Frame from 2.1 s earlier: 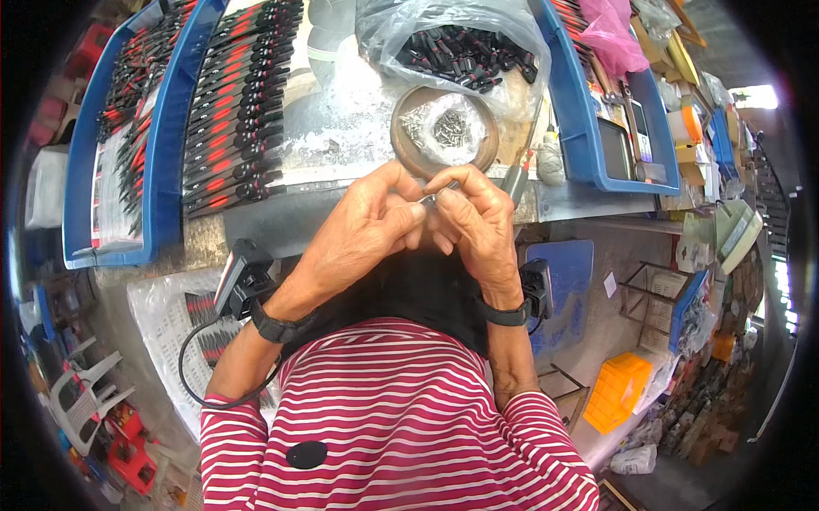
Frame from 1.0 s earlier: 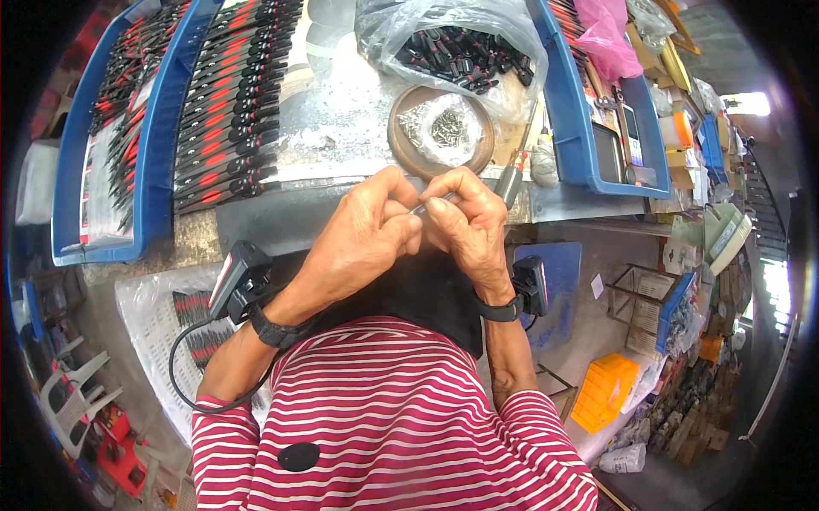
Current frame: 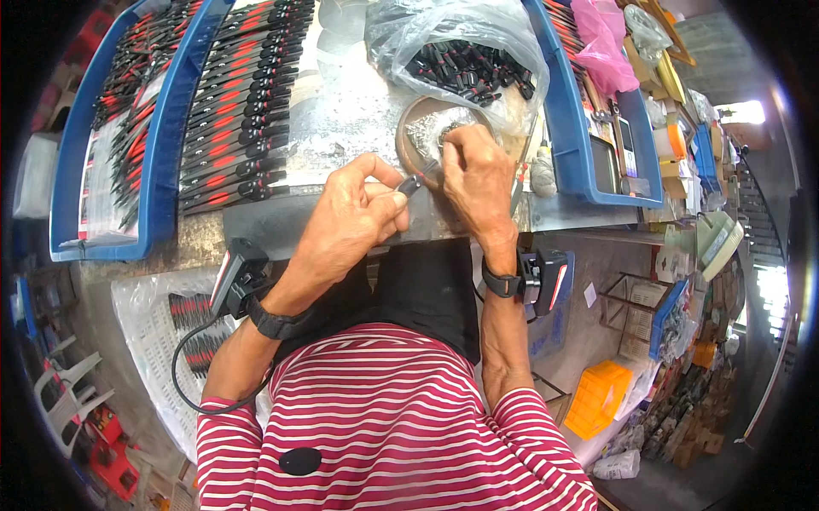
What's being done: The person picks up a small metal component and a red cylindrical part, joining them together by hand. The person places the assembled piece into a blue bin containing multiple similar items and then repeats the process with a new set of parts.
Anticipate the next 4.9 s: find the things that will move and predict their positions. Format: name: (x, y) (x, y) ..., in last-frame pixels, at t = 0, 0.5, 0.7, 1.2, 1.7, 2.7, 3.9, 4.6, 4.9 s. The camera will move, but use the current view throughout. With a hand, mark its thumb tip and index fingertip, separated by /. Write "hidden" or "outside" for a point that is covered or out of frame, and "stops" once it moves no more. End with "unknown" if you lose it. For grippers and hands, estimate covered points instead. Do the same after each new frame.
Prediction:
black and red drawing compass: (402, 190) (411, 193) (412, 194) (413, 196) (411, 199) (424, 206) (430, 217) (389, 224) (353, 243)
small metal nut: hidden (457, 152) (458, 161) (431, 191) (433, 192) (437, 195) hidden (411, 210) hidden
right hand: (451, 143)/(452, 140) (467, 147)/(465, 146) (469, 153)/(468, 151) (439, 195)/(446, 171) (436, 195)/(439, 158) (446, 184)/(434, 181) (446, 191)/(434, 196) (424, 205)/(416, 184) (394, 240)/(376, 217)

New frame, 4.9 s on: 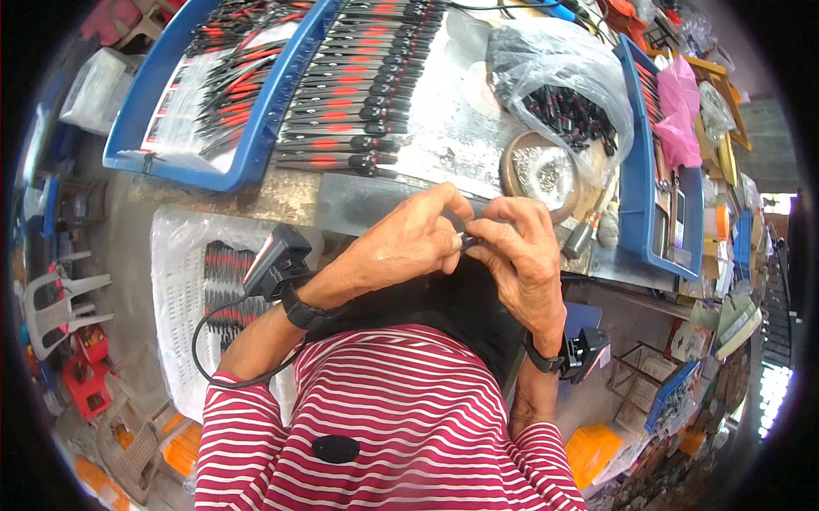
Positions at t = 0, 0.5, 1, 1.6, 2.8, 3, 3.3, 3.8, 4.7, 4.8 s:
black and red drawing compass: (461, 240) (436, 208) (499, 2) (391, 6) (411, 1) hidden hidden hidden hidden hidden
left hand: (452, 238)/(462, 222) (425, 207)/(444, 172) (431, 199)/(443, 180) (440, 203)/(453, 190) (447, 186)/(459, 181) (458, 189)/(468, 183) (448, 176)/(459, 173) (426, 161)/(434, 159) (383, 162)/(390, 159) (386, 161)/(392, 158)
right hand: (481, 249)/(477, 224) (467, 223)/(464, 203) (550, 49)/(568, 46) (420, 25)/(423, 22) (533, 141)/(536, 134) (596, 176)/(600, 173) (661, 224)/(661, 222) (662, 174)/(663, 169) (635, 151)/(641, 101) (636, 149)/(641, 102)

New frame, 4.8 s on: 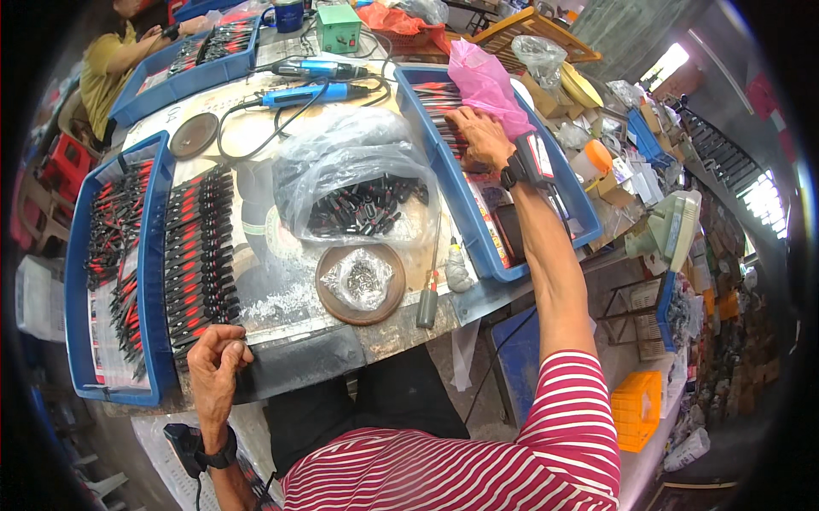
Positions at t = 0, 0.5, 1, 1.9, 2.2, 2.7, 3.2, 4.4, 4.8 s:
left hand: (237, 341)/(242, 335) (236, 341)/(241, 334) (233, 337)/(239, 332) (249, 345)/(254, 338) (257, 351)/(263, 343) (262, 357)/(268, 351) (263, 360)/(270, 352) (125, 341)/(131, 327) (128, 299)/(130, 288)
right hand: (469, 164)/(449, 117) (465, 162)/(453, 126) (469, 167)/(452, 130) (475, 185)/(455, 143) (483, 195)/(458, 154) (481, 204)/(464, 159) (487, 175)/(475, 163) (519, 148)/(516, 150) (522, 220)/(513, 204)

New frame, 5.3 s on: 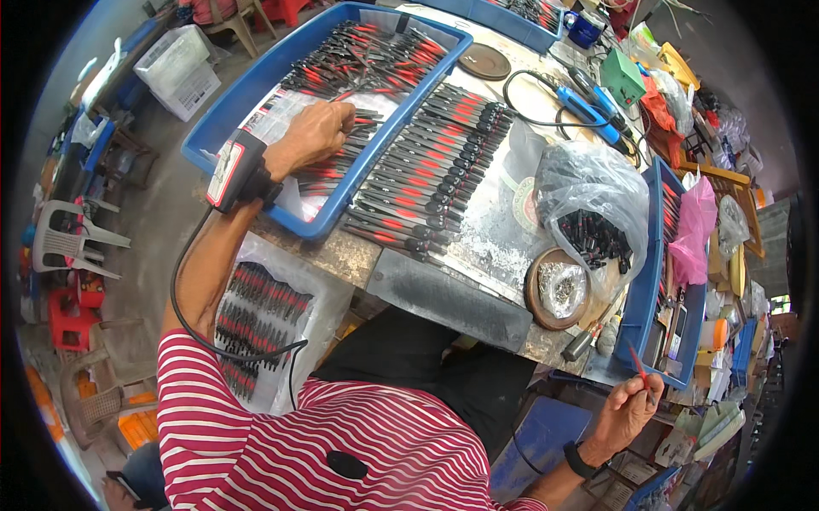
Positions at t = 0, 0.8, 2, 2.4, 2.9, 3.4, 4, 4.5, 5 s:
black and red compass leg: (640, 368) (540, 404) (527, 395) (505, 374) (487, 368) (483, 370) (479, 368) (479, 373) (480, 384)
black and red compass leg: hidden hidden (483, 349) (476, 358) (481, 366) (480, 368) (476, 367) (476, 372) (479, 383)
left hand: (337, 134)/(342, 126) (337, 106)/(336, 96) (494, 343)/(495, 321) (495, 336)/(489, 331) (501, 339)/(494, 337) (501, 340)/(492, 339) (499, 339)/(493, 339) (504, 348)/(497, 349) (511, 367)/(499, 366)
right hand: (643, 394)/(648, 372) (572, 427)/(544, 407) (520, 399)/(522, 375) (501, 372)/(504, 346) (484, 362)/(509, 325) (482, 361)/(505, 327) (479, 359)/(502, 325) (501, 354)/(506, 329) (514, 366)/(514, 349)

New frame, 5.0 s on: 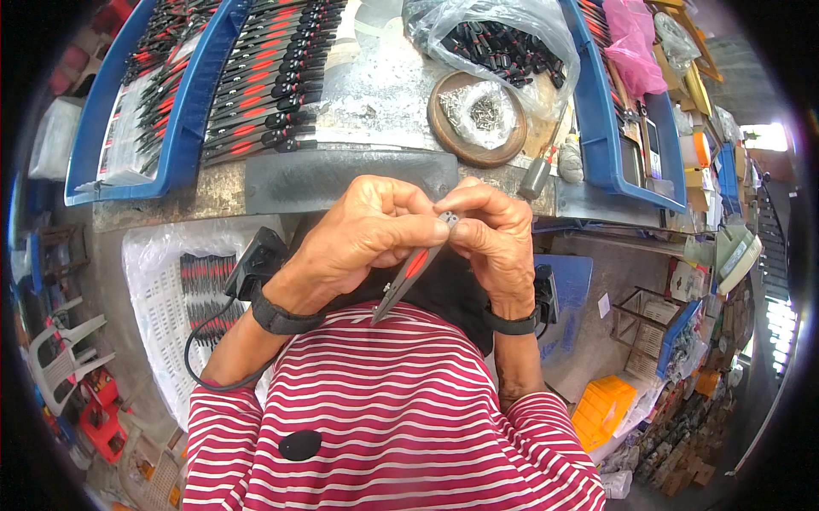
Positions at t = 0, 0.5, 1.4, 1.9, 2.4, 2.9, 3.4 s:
black and red compass leg: (415, 266) (434, 215) (446, 217) (431, 207) (422, 200) (437, 208) (429, 217)
black and red compass leg: (412, 264) (434, 215) (446, 217) (432, 204) (423, 197) (437, 206) (429, 214)
black plastic compass head: hidden hidden hidden hidden (523, 85) (506, 164) (472, 206)
left hand: (444, 229)/(430, 233) (449, 222)/(438, 210) (448, 230)/(448, 208) (432, 223)/(430, 204) (423, 215)/(419, 195) (436, 220)/(437, 201) (429, 228)/(430, 210)
right hand: (450, 226)/(440, 204) (455, 215)/(452, 196) (473, 196)/(479, 175) (534, 88)/(534, 79) (527, 92)/(535, 87) (519, 169)/(515, 156) (489, 206)/(480, 195)

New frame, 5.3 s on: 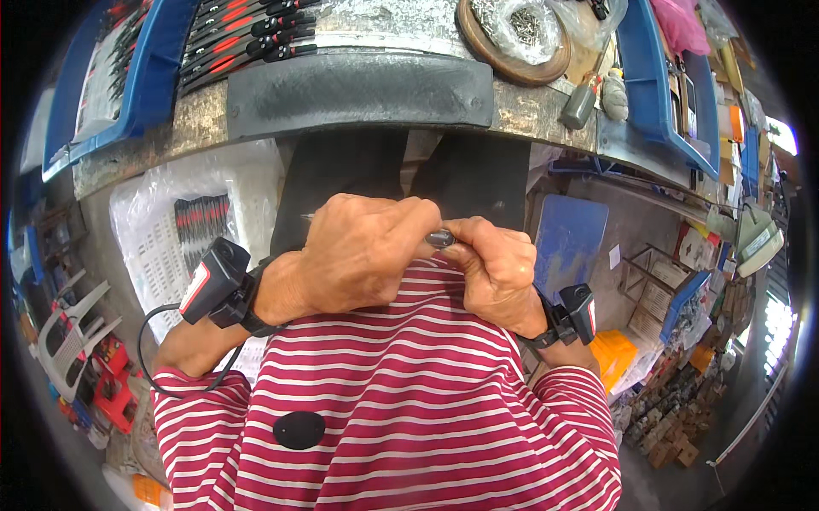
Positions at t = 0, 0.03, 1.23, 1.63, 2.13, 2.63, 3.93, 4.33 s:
black and red compass leg: (420, 240) (420, 241) hidden hidden (440, 173) (423, 132) (454, 79) (455, 88)
black and red compass leg: (420, 240) (420, 241) hidden hidden (440, 173) (423, 132) (453, 78) (454, 86)
black plastic compass head: (440, 238) (440, 238) (429, 281) (428, 278) (469, 175) (463, 131) (478, 65) (479, 72)
left hand: (425, 250)/(421, 231) (426, 252)/(421, 232) (414, 294)/(407, 278) (410, 286)/(410, 272) (450, 190)/(456, 165) (450, 150)/(446, 123) (471, 81)/(461, 67) (465, 92)/(458, 75)
right hand: (445, 237)/(443, 227) (444, 238)/(442, 227) (435, 285)/(436, 276) (436, 280)/(441, 281) (485, 185)/(482, 166) (531, 38)/(528, 33) (517, 62)/(510, 59) (500, 74)/(503, 68)

